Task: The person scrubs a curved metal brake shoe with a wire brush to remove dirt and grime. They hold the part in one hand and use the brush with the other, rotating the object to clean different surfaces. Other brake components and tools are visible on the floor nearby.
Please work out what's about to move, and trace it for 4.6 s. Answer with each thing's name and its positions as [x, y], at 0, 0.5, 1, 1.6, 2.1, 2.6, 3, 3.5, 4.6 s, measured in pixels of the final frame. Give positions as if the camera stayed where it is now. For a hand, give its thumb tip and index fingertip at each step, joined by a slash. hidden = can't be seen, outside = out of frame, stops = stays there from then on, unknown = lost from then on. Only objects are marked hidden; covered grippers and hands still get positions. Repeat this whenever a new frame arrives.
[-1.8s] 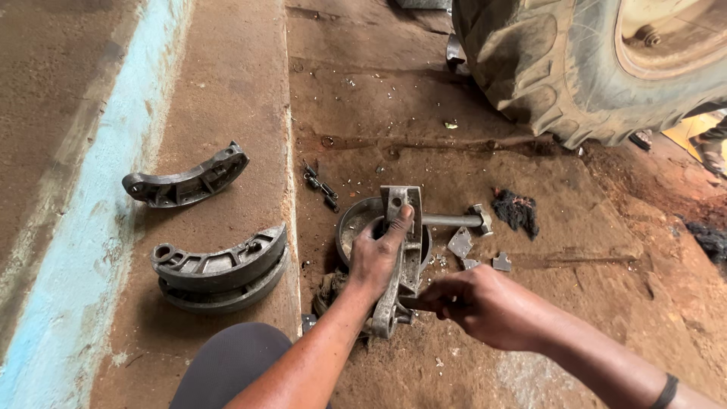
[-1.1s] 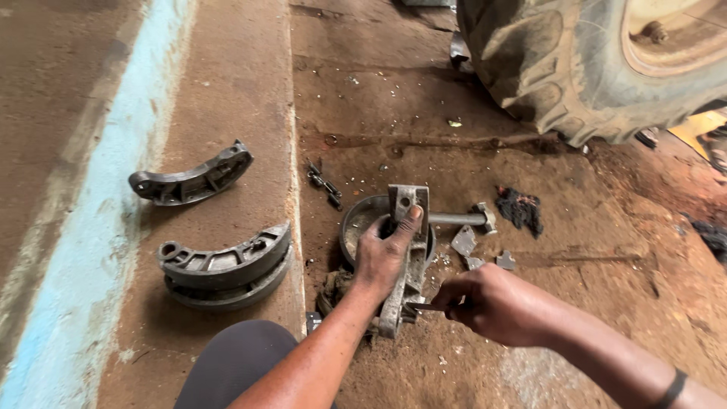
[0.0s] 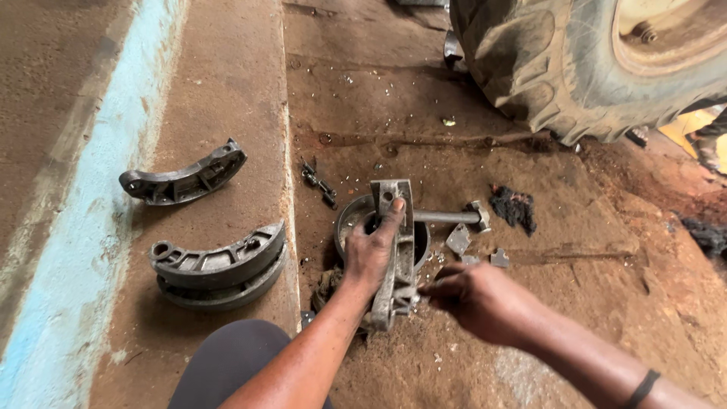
curved metal brake shoe: [398, 257] [397, 256] [399, 253] [399, 253] [396, 252] [391, 251] [390, 250] [393, 255] [409, 278]
flat metal scraper blade: [413, 292] [420, 294] [418, 295] [432, 317] [420, 302] [422, 299] [413, 299] [408, 293] [406, 315]
left hand: [396, 211]/[376, 211] [393, 213]/[395, 217] [389, 206]/[397, 218] [388, 204]/[402, 217] [385, 206]/[390, 201] [380, 203]/[382, 201] [380, 203]/[367, 202] [384, 211]/[389, 236] [412, 227]/[420, 256]
right hand: [430, 298]/[414, 290] [447, 301]/[423, 296] [433, 292]/[421, 289] [445, 311]/[440, 317] [442, 307]/[418, 298] [437, 302]/[419, 296] [430, 304]/[413, 296] [425, 300]/[402, 294] [425, 321]/[396, 314]

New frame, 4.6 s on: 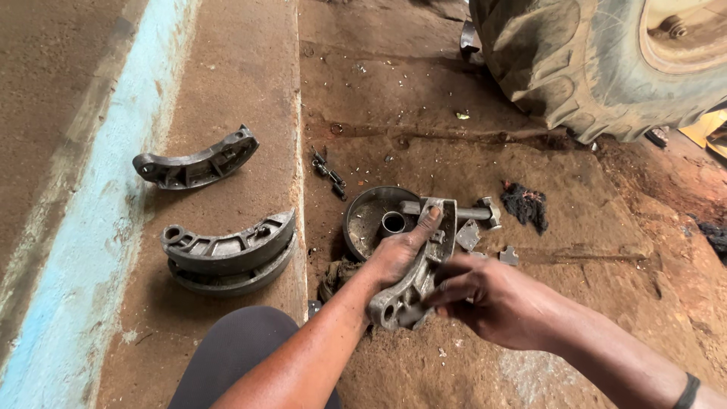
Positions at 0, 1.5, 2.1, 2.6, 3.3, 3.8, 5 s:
curved metal brake shoe: [424, 270] [432, 276] [428, 275] [427, 278] [418, 294] [423, 289] [421, 258]
flat metal scraper blade: [423, 307] [425, 311] [429, 296] [433, 293] hidden hidden [432, 278]
left hand: [430, 219]/[435, 249] [438, 221]/[452, 247] [430, 217]/[451, 243] [429, 220]/[449, 237] [442, 232]/[440, 255] [444, 230]/[448, 241] [398, 201]/[422, 205]
right hand: [442, 314]/[413, 305] [444, 309]/[425, 299] [445, 298]/[428, 287] [442, 289]/[435, 280] [424, 304]/[415, 293] [434, 289]/[430, 290] [433, 279]/[451, 283]

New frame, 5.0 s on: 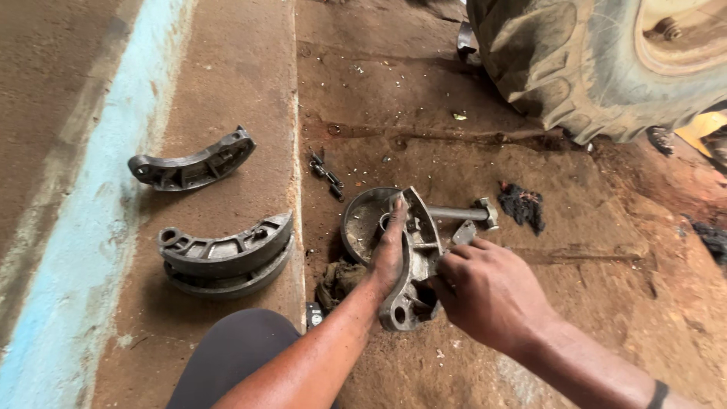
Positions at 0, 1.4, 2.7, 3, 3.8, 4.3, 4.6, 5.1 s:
curved metal brake shoe: [418, 260] [418, 260] [406, 250] [411, 257] [420, 250] [431, 256] [430, 256] [425, 245]
flat metal scraper blade: [429, 281] [425, 285] [427, 280] [428, 283] [431, 291] [437, 291] [434, 296] [432, 285]
left hand: [395, 203]/[420, 207] [403, 209]/[428, 233] [403, 204]/[362, 227] [408, 205]/[410, 231] [414, 212]/[423, 198] [431, 223]/[438, 202] [425, 227]/[436, 204] [391, 201]/[419, 190]
right hand: [431, 281]/[449, 286] [428, 278]/[448, 285] [448, 282]/[434, 277] [456, 283]/[434, 279] [446, 293]/[438, 294] [455, 293]/[448, 293] [445, 306]/[446, 309] [442, 293]/[436, 295]

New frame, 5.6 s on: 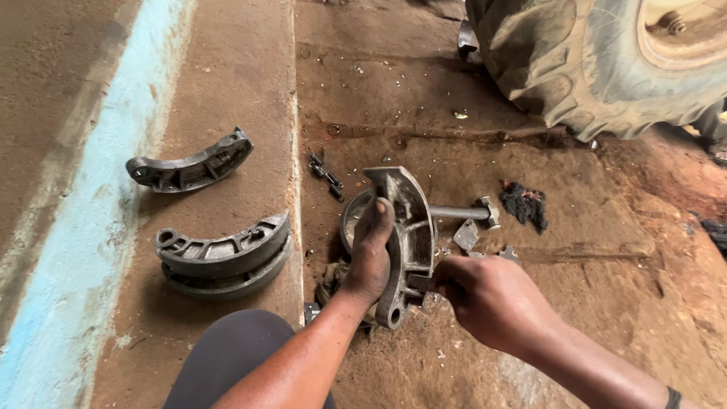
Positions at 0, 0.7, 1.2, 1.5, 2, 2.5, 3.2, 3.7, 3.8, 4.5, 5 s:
curved metal brake shoe: [410, 247] [409, 249] [410, 251] [411, 255] [408, 251] [411, 256] [420, 268] [413, 266] [412, 264] [411, 267] [406, 265]
flat metal scraper blade: [423, 283] [421, 285] [416, 289] [419, 293] [413, 290] [437, 258] [437, 271] [434, 269] [435, 262] [430, 284] [426, 267]
left hand: [379, 207]/[403, 193] [380, 201]/[408, 190] [388, 208]/[414, 206] [389, 211]/[417, 210] [379, 207]/[412, 204] [372, 203]/[398, 195] [397, 204]/[439, 227] [407, 213]/[396, 226] [406, 211]/[385, 223] [416, 218]/[392, 217] [410, 218]/[391, 212]
right hand: [440, 284]/[437, 283] [439, 289]/[431, 290] [437, 291]/[421, 289] [423, 289]/[427, 298] [424, 290]/[409, 292] [451, 261]/[445, 256] [451, 281]/[433, 275] [448, 273]/[445, 272] [451, 268]/[450, 265] [442, 287]/[421, 281] [442, 271]/[448, 270]

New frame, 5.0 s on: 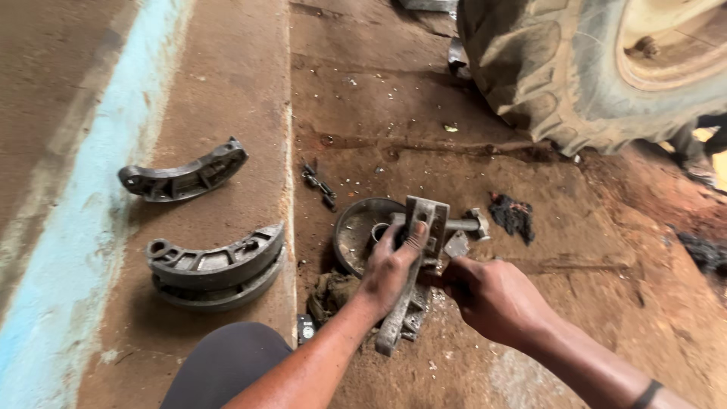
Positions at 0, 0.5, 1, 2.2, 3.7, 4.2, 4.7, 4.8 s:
curved metal brake shoe: [411, 277] [415, 285] [427, 304] [424, 318] [421, 312] [425, 311] [430, 316] [425, 319]
flat metal scraper blade: [432, 279] [431, 299] [441, 278] [425, 279] stops
left hand: [418, 231]/[396, 223] [401, 228]/[430, 233] [408, 232]/[419, 239] [409, 238]/[449, 265] [422, 240]/[452, 259] [413, 233]/[455, 251] [417, 241]/[449, 247] [417, 235]/[459, 255]
right hand: [448, 285]/[453, 283] [435, 310]/[433, 310] [456, 278]/[451, 280] [442, 295]/[446, 295] [463, 299]/[429, 285] [439, 280]/[437, 273] [447, 297]/[435, 291] [447, 292]/[435, 288]

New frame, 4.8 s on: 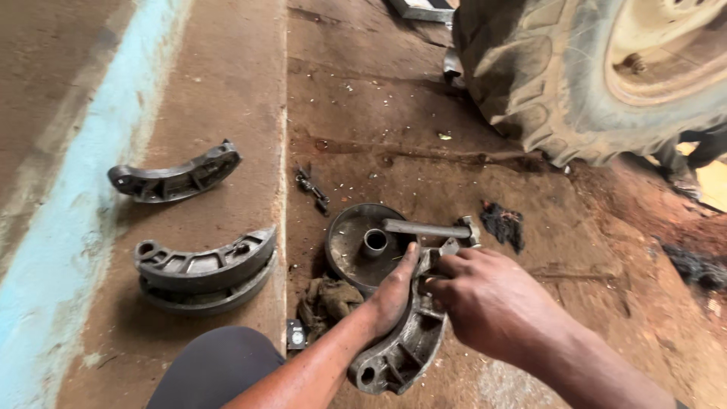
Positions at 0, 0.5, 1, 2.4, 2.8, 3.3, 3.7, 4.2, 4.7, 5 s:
curved metal brake shoe: [419, 324] [425, 326] [427, 330] [424, 332] [423, 324] [417, 315] [423, 319] [422, 307] [419, 307] [414, 304]
flat metal scraper blade: [425, 286] [430, 287] [439, 281] [453, 289] [452, 279] [440, 266] [434, 264] [446, 269] [423, 277] [407, 275]
left hand: [412, 240]/[454, 260] [406, 247]/[435, 253] [425, 261]/[450, 276] [433, 272]/[454, 285] [427, 260]/[447, 287] [425, 253]/[454, 288] [420, 247]/[444, 262] [406, 237]/[440, 256] [393, 236]/[409, 233] [385, 229]/[418, 242]
right hand: [442, 298]/[430, 294] [442, 284]/[453, 294] [442, 283]/[458, 282] [460, 290]/[454, 282] [459, 285]/[452, 278] [458, 282]/[451, 267] [445, 268]/[439, 262] [456, 268]/[453, 273] [434, 291]/[426, 283] [425, 290]/[421, 275]

